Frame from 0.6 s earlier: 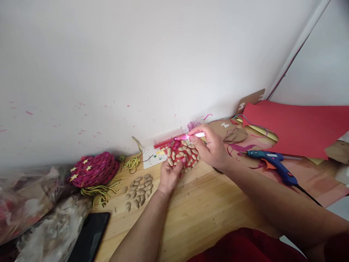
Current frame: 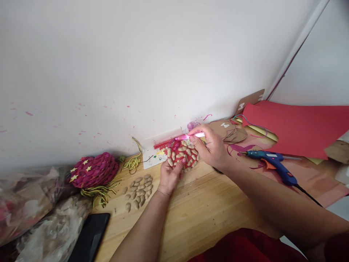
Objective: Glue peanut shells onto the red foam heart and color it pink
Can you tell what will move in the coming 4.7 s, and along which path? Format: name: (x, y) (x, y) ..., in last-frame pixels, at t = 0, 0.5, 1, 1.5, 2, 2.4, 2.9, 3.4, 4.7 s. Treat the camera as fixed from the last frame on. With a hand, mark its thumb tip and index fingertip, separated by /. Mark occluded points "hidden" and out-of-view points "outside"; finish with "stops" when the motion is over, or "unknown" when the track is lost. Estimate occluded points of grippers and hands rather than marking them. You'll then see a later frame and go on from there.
pink and white brush pen: (189, 136) (188, 136) (185, 142) (186, 142) (186, 140) (188, 138) (188, 139) (184, 144) (186, 140)
right hand: (192, 136)/(191, 137) (192, 135)/(191, 136) (187, 142)/(185, 143) (188, 142)/(186, 143) (188, 141)/(186, 141) (188, 140)/(187, 140) (188, 140)/(186, 141) (185, 143)/(185, 144) (187, 141)/(186, 141)

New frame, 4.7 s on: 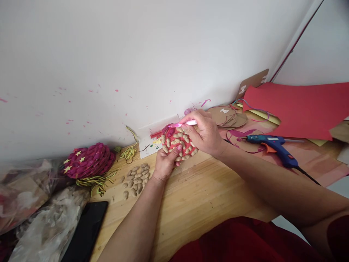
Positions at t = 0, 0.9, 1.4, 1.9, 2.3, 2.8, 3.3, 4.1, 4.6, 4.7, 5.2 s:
pink and white brush pen: (182, 124) (178, 133) (178, 133) (181, 128) (178, 132) (179, 131) (181, 129) (178, 131) (181, 128) (181, 128) (178, 132)
right hand: (182, 125)/(181, 126) (178, 133)/(177, 134) (178, 132)/(177, 133) (180, 130)/(179, 130) (178, 132)/(177, 133) (179, 131)/(179, 132) (180, 131)/(179, 131) (179, 131)/(179, 131) (181, 128)/(180, 129) (181, 128)/(180, 129) (178, 133)/(177, 134)

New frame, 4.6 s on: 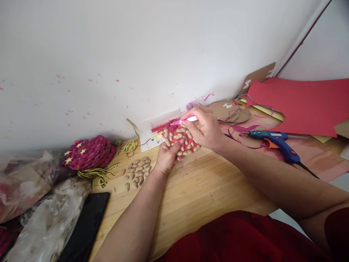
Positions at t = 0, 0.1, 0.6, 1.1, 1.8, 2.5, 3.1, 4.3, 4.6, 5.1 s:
red foam heart with peanut shells: (182, 140) (182, 140) (180, 140) (181, 140) (182, 139) (183, 139) (177, 133) (178, 133) (182, 134) (184, 134)
pink and white brush pen: (184, 121) (184, 121) (180, 125) (182, 124) (185, 120) (187, 118) (207, 99) (208, 98) (206, 110) (203, 115)
left hand: (185, 140)/(181, 147) (185, 140)/(181, 147) (186, 140)/(182, 146) (185, 140)/(181, 147) (186, 140)/(181, 148) (186, 140)/(182, 147) (182, 136)/(177, 139) (182, 137)/(178, 142) (186, 140)/(181, 148) (188, 141)/(182, 152)
right hand: (183, 121)/(182, 122) (184, 121)/(182, 122) (180, 127)/(180, 127) (182, 124)/(181, 125) (184, 119)/(184, 121) (186, 116)/(186, 118) (207, 95)/(206, 96) (206, 89)/(206, 99) (205, 105)/(205, 107) (202, 115)/(201, 115)

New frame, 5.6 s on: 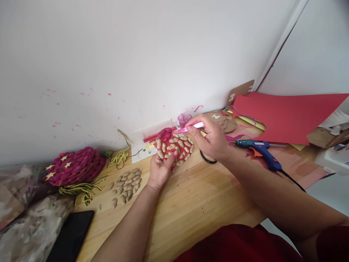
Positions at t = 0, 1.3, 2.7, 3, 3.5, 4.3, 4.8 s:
pink and white brush pen: (189, 128) (188, 130) (188, 132) stops
right hand: (189, 127)/(188, 128) (187, 130)/(186, 130) (185, 133)/(185, 134) (185, 134)/(186, 135) stops

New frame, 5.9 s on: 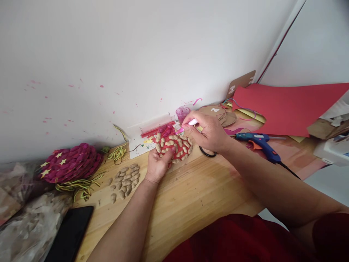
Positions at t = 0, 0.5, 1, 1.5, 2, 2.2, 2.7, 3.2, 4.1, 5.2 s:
left hand: (176, 147)/(169, 159) (174, 147)/(167, 155) (174, 147)/(168, 154) (176, 148)/(173, 148) (177, 148)/(174, 149) (177, 148)/(174, 149) (173, 146)/(170, 146) (172, 145)/(168, 146) (171, 145)/(161, 153) (169, 146)/(162, 154)
right hand: (185, 126)/(185, 128) (187, 119)/(188, 121) (185, 123)/(187, 124) (181, 132)/(183, 134) (180, 132)/(184, 133) (182, 130)/(184, 131) (183, 129)/(185, 130) (183, 127)/(185, 129) (183, 128)/(184, 129) (186, 123)/(187, 125)

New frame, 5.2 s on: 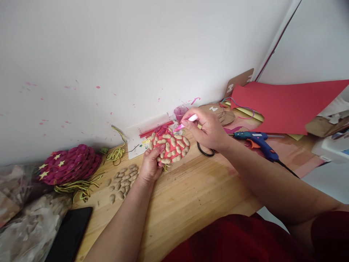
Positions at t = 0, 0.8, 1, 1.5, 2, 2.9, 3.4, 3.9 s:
red foam heart with peanut shells: (170, 145) (170, 146) (171, 146) (172, 149) (171, 149) hidden hidden (169, 154)
pink and white brush pen: (186, 123) (187, 123) (188, 122) (191, 119) stops
right hand: (183, 123)/(184, 124) (184, 120)/(187, 123) (184, 119)/(187, 122) (187, 114)/(190, 117) (189, 112)/(191, 117) (191, 110)/(193, 115) (191, 109)/(193, 115) (193, 108)/(194, 114)

